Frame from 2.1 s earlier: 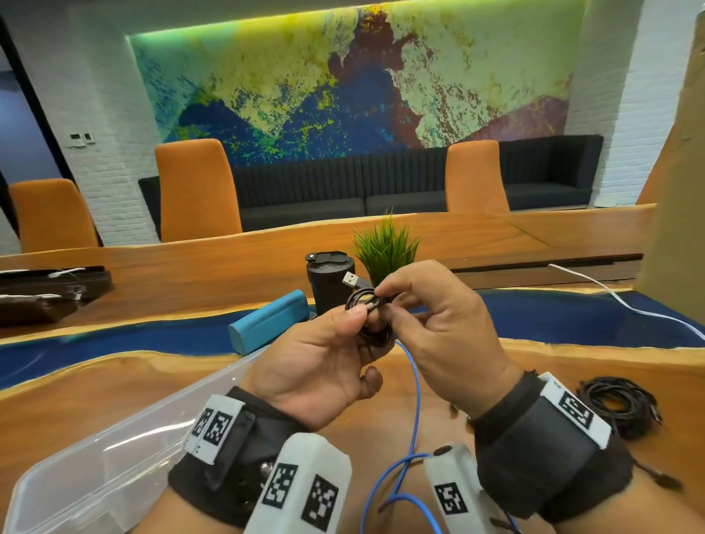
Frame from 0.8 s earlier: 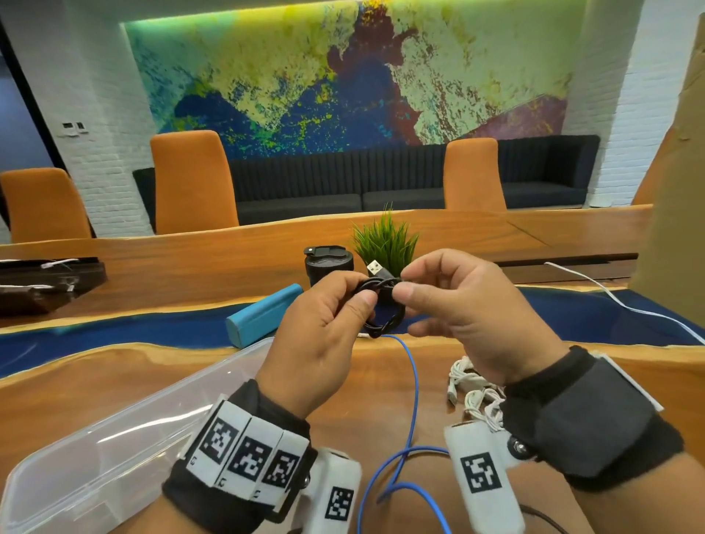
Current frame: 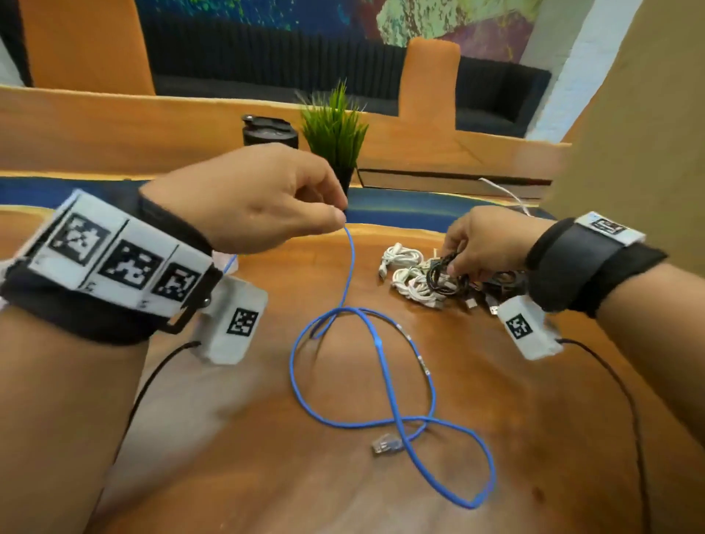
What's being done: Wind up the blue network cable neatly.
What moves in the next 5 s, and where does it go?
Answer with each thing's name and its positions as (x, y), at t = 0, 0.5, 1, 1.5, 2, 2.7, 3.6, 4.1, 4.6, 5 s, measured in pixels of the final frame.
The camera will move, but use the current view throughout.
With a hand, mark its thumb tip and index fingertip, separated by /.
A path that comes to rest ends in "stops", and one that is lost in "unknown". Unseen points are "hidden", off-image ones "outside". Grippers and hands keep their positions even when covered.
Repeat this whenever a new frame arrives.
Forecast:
blue network cable: (380, 358) (380, 358) (380, 358) (359, 355) (368, 223) hidden hidden hidden hidden hidden
left hand: (349, 211)/(346, 209) (330, 177)/(338, 178) (316, 279)/(307, 301) (329, 199)/(332, 215) (358, 107)/(356, 141) unknown
right hand: (449, 272)/(448, 263) (389, 334)/(310, 277) (375, 279)/(358, 276) (393, 331)/(391, 320) (417, 53)/(405, 51) outside unknown

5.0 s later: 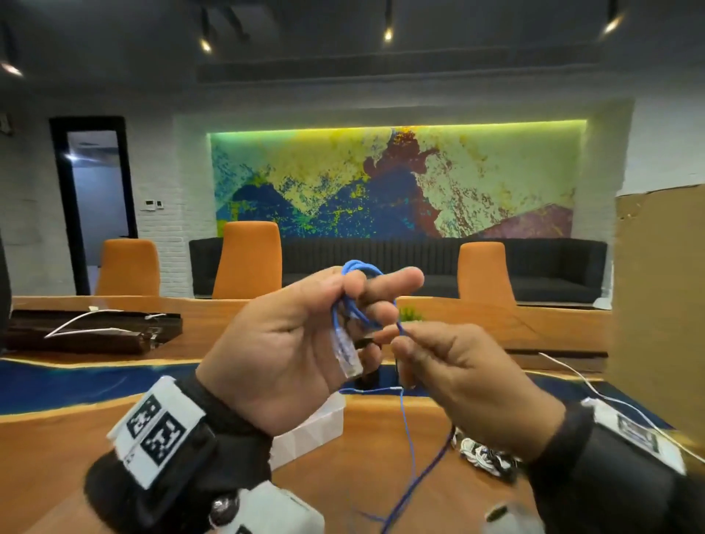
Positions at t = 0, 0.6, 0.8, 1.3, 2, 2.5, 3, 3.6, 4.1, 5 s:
blue network cable: (361, 303) (364, 362) (346, 314) (378, 374) (390, 361) (381, 362) (382, 353) (363, 315) (393, 367) (404, 353)
left hand: (351, 279)/(364, 290) (357, 352)/(388, 374) (348, 296)/(387, 313) (373, 369)/(398, 396) (398, 360)/(398, 364) (377, 352)/(380, 375) (387, 358)/(397, 372) (356, 294)/(384, 323) (387, 357)/(398, 389) (388, 319)/(394, 347)
right hand: (388, 342)/(391, 376) (414, 294)/(400, 295) (368, 354)/(370, 389) (398, 347)/(399, 356) (389, 418)/(396, 422) (415, 333)/(408, 343) (388, 405)/(400, 413) (368, 424)/(356, 423) (411, 338)/(406, 352) (402, 330)/(395, 342)

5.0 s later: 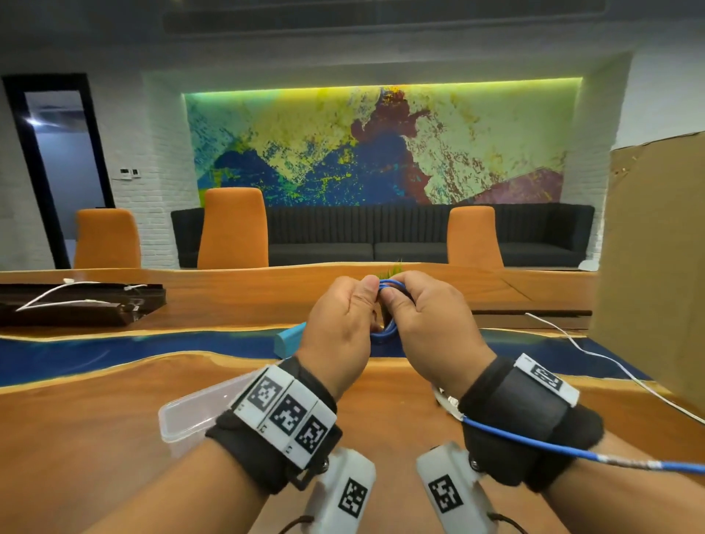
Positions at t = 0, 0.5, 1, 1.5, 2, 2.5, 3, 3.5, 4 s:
blue network cable: (387, 308) (390, 324) (389, 317) (345, 291) (306, 269) (347, 280) (376, 292) (375, 296) (343, 284)
left hand: (370, 275)/(378, 305) (378, 313)/(383, 326) (375, 303)/(388, 310) (332, 275)/(343, 284) (286, 259)/(300, 265) (331, 267)/(347, 271) (360, 273)/(375, 279) (364, 278)/(378, 281) (326, 267)/(337, 279)
right hand: (386, 286)/(378, 299) (393, 305)/(387, 312) (393, 305)/(389, 304) (397, 331)/(388, 331) (401, 342)/(403, 352) (441, 266)/(427, 267) (423, 266)/(410, 265) (367, 303)/(365, 302) (505, 308)/(492, 311)

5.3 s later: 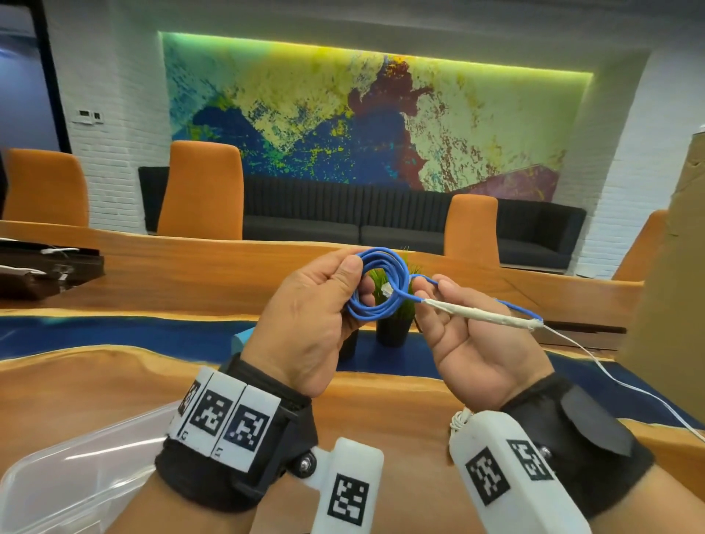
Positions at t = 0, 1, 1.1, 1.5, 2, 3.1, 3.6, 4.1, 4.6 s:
blue network cable: (378, 284) (387, 268) (407, 272) (440, 305) (401, 322) (377, 304) (383, 317) (385, 337) (382, 345)
left hand: (354, 257)/(383, 255) (354, 239)/(381, 230) (378, 248)/(412, 237) (425, 266)/(458, 273) (387, 284)/(401, 311) (377, 281)/(371, 264) (376, 285)/(384, 282) (390, 299)/(392, 304) (383, 309)/(383, 315)
right hand: (437, 283)/(433, 276) (369, 432)/(357, 434) (383, 415)/(375, 423) (434, 332)/(429, 342) (526, 243)/(516, 236) (385, 315)/(379, 312) (378, 355)/(380, 364) (401, 318)/(405, 362) (424, 306)/(418, 331)

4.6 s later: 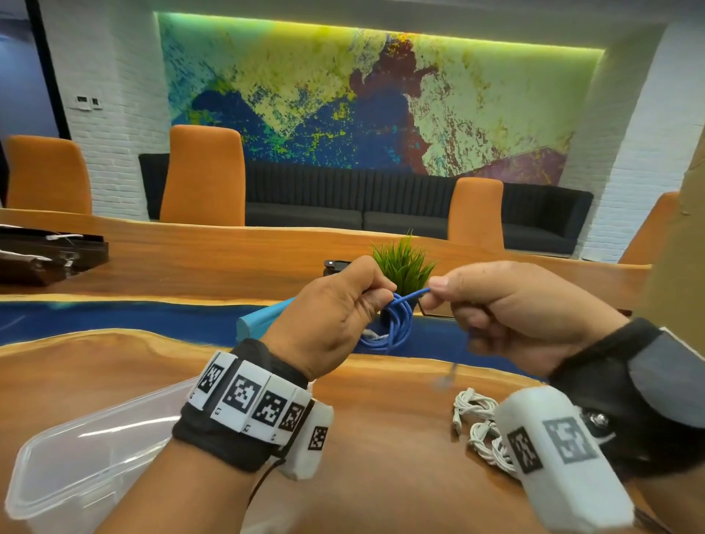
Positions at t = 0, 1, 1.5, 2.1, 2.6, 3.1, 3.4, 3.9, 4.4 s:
blue network cable: (387, 324) (412, 325) (405, 316) (394, 301) (397, 310) (388, 317) (415, 324) (415, 312) (412, 309)
left hand: (388, 288)/(388, 294) (410, 301)/(404, 305) (410, 304)/(395, 302) (398, 292)/(397, 291) (406, 297)/(397, 296) (390, 299)/(389, 295) (400, 301)/(414, 303) (398, 290)/(414, 284) (392, 291)/(403, 287)
right hand: (429, 284)/(423, 310) (433, 355)/(413, 353) (412, 323)/(411, 307) (412, 309)/(408, 298) (412, 319)/(423, 326) (421, 324)/(424, 335) (446, 304)/(436, 309) (435, 312)/(405, 313) (410, 338)/(397, 319)

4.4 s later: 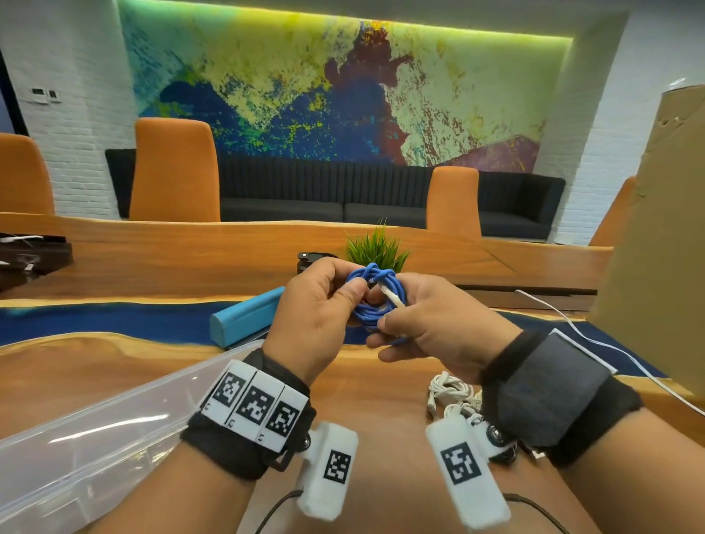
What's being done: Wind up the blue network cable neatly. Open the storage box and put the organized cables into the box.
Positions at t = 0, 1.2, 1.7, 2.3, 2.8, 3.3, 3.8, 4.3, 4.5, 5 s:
blue network cable: (376, 295) (395, 329) (424, 416) (422, 446) (422, 446) (422, 446) (422, 446) (422, 446) hidden hidden
clear plastic storage box with hinged lid: (105, 443) (105, 443) (105, 443) (182, 424) (275, 429) (308, 424) (303, 427) (278, 455) (293, 455) (306, 454)
left hand: (359, 279)/(369, 274) (380, 309)/(382, 308) (367, 296)/(373, 292) (199, 423)/(168, 397) (160, 465)/(234, 397) (205, 447)/(236, 431) (198, 450)/(210, 449) (203, 376)/(201, 388) (169, 386)/(177, 384) (174, 462)/(183, 452)
right hand: (378, 325)/(365, 307) (398, 337)/(388, 316) (417, 405)/(424, 393) (333, 396)/(330, 373) (344, 461)/(329, 393) (378, 462)/(377, 457) (374, 482)/(378, 438) (326, 468)/(315, 428) (340, 441)/(340, 440) (359, 430)/(347, 417)

